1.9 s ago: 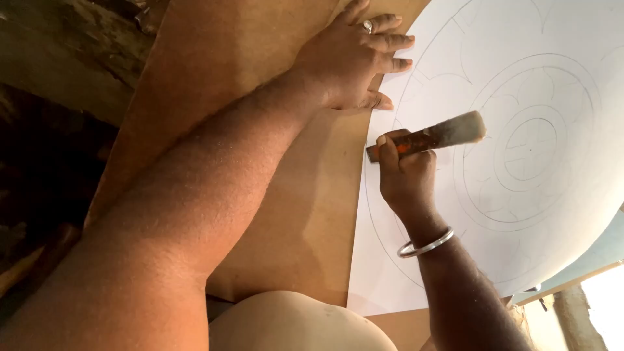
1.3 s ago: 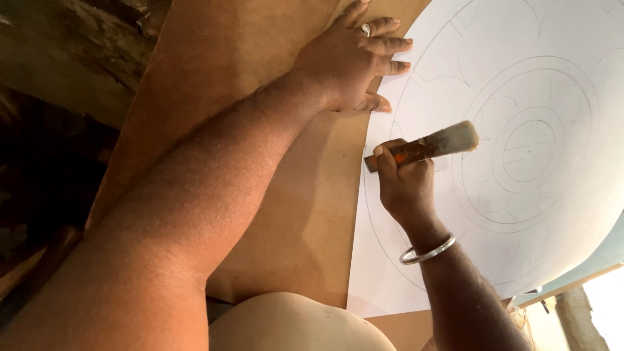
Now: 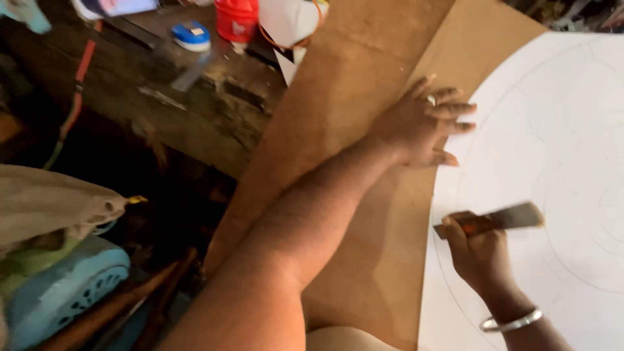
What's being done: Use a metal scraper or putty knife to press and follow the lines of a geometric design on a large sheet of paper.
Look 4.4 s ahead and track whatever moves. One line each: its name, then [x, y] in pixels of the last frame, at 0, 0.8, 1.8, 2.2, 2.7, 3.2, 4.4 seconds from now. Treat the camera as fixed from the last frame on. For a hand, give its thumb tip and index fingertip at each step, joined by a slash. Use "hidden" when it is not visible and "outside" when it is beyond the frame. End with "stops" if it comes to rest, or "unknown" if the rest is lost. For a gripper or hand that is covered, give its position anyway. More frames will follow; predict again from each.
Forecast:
flat metal scraper blade: [489, 221] [495, 265] [477, 228] [474, 225] [498, 235] [558, 238] [609, 168]
large white paper sheet with circular design: [575, 200] [575, 200] outside outside outside outside outside
left hand: [454, 166]/[468, 127] [427, 204]/[443, 168] [432, 166]/[441, 159] [424, 160]/[434, 152] [435, 239]/[451, 206] [448, 234]/[483, 182] [478, 221]/[497, 192]
right hand: [448, 222]/[445, 224] [486, 238]/[489, 226] [480, 208]/[489, 184] [479, 205]/[488, 183] [507, 219]/[526, 198] [558, 208]/[566, 188] [564, 155]/[548, 159]

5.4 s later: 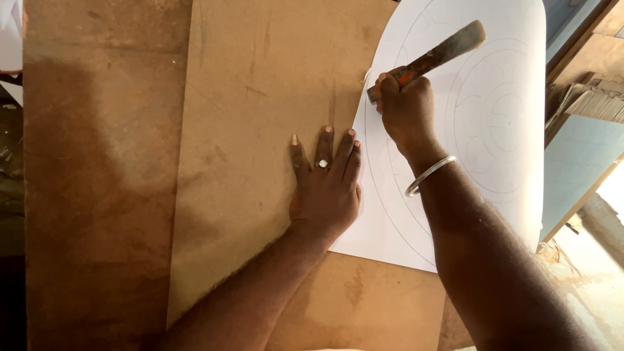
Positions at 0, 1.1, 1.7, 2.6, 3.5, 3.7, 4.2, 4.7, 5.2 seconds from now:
flat metal scraper blade: [426, 62] [424, 69] [422, 75] [419, 88] [419, 103] [420, 107] [419, 113] [420, 119] [419, 127]
left hand: [353, 181]/[353, 142] [352, 181]/[352, 143] [352, 179]/[353, 140] [353, 177]/[352, 139] [352, 176]/[353, 138] [352, 175]/[353, 137] [353, 175]/[354, 137] [350, 169]/[352, 135] [350, 166]/[351, 134]
right hand: [385, 78]/[378, 94] [385, 84]/[379, 101] [384, 94]/[376, 106] [380, 105]/[376, 118] [382, 120]/[377, 134] [381, 125]/[380, 143] [381, 132]/[384, 153] [381, 137]/[380, 152] [381, 146]/[381, 160]

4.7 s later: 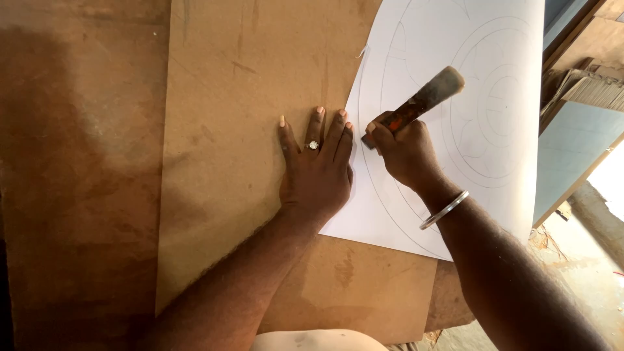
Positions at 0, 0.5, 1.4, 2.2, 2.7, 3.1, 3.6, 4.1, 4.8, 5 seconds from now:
flat metal scraper blade: [412, 108] [412, 116] [411, 131] [411, 144] [447, 176] [384, 183] [320, 143] [348, 154] stops
large white paper sheet with circular design: [484, 105] [484, 105] [484, 105] [484, 105] [484, 105] [407, 128] [388, 127] [310, 143] stops
left hand: [342, 159]/[343, 124] [342, 156]/[343, 123] [341, 155]/[340, 122] [341, 156]/[341, 121] [339, 155]/[340, 118] [310, 129]/[314, 91] [263, 81]/[252, 30] [256, 82]/[247, 32] [273, 110]/[280, 71] [273, 109]/[280, 72]
right hand: [373, 126]/[372, 141] [373, 136]/[373, 150] [374, 150]/[373, 162] [378, 162]/[376, 170] [426, 154]/[417, 140] [376, 154]/[374, 132] [313, 118]/[312, 93] [320, 123]/[315, 111] [315, 126]/[312, 119] [315, 126]/[313, 119]

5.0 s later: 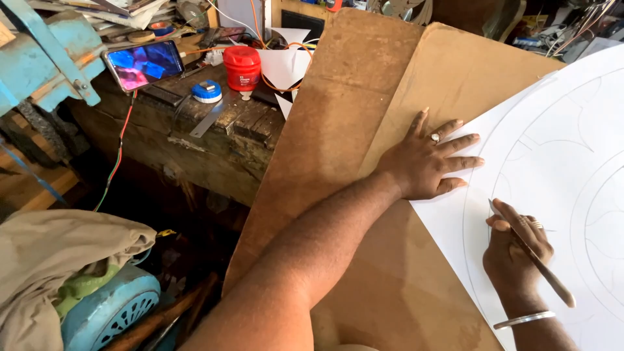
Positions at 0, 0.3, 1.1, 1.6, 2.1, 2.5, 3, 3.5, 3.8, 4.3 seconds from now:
flat metal scraper blade: [531, 252] [531, 252] [546, 251] [563, 241] [567, 237] [568, 240] [571, 242] [576, 239] [573, 208] [558, 173]
left hand: [465, 187]/[480, 160] [465, 186]/[480, 161] [464, 181]/[480, 160] [463, 180]/[479, 160] [463, 180]/[479, 159] [462, 180]/[480, 160] [464, 179]/[481, 160] [462, 175]/[481, 156] [460, 173]/[481, 157] [463, 165]/[479, 157]
right hand: [499, 213]/[497, 207] [497, 214]/[496, 207] [511, 219]/[505, 209] [510, 218]/[513, 212] [512, 221]/[513, 214] [514, 222]/[512, 217] [517, 222]/[512, 217] [515, 218]/[511, 214] [514, 195]/[505, 198] [501, 171]/[493, 180]

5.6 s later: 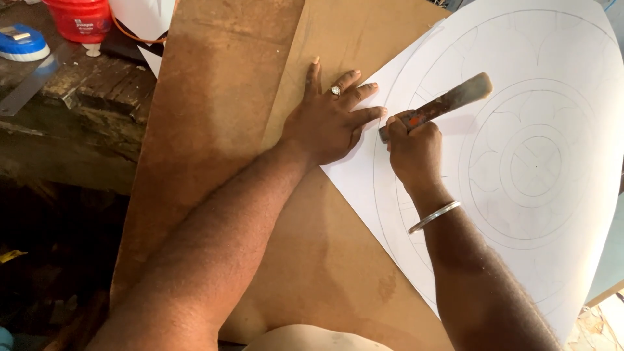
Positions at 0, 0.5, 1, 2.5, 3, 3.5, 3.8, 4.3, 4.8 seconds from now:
flat metal scraper blade: [436, 107] [434, 109] [430, 111] [425, 130] [423, 137] [421, 143] [420, 147] [419, 154] [417, 161]
right hand: [392, 120]/[388, 135] [391, 122]/[388, 139] [390, 126]/[389, 144] [386, 147]/[383, 152] [385, 154]/[382, 159] [383, 160]/[381, 164] [381, 164]/[382, 169] [383, 172]/[382, 174] [382, 179]/[381, 181]

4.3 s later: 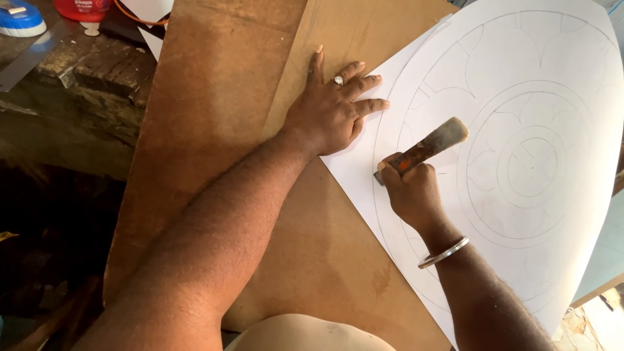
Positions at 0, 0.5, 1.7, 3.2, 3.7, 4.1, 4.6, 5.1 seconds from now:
flat metal scraper blade: [421, 151] [420, 158] [417, 170] [415, 198] [415, 206] [455, 225] [413, 238] [380, 197]
large white paper sheet with circular design: [519, 167] [519, 167] [519, 167] [519, 167] [519, 167] [519, 167] [519, 167] [512, 139]
left hand: [363, 115]/[383, 106] [364, 115]/[382, 105] [382, 151]/[387, 105] [381, 151]/[385, 104] [381, 151]/[385, 103] [376, 145]/[383, 98] [370, 135]/[378, 88] [366, 126]/[376, 80]
right hand: [385, 167]/[384, 169] [384, 174]/[382, 177] [380, 184]/[379, 187] [379, 210]/[380, 214] [381, 219]/[384, 225] [408, 213]/[405, 209] [407, 214]/[406, 199] [377, 168]/[380, 147]

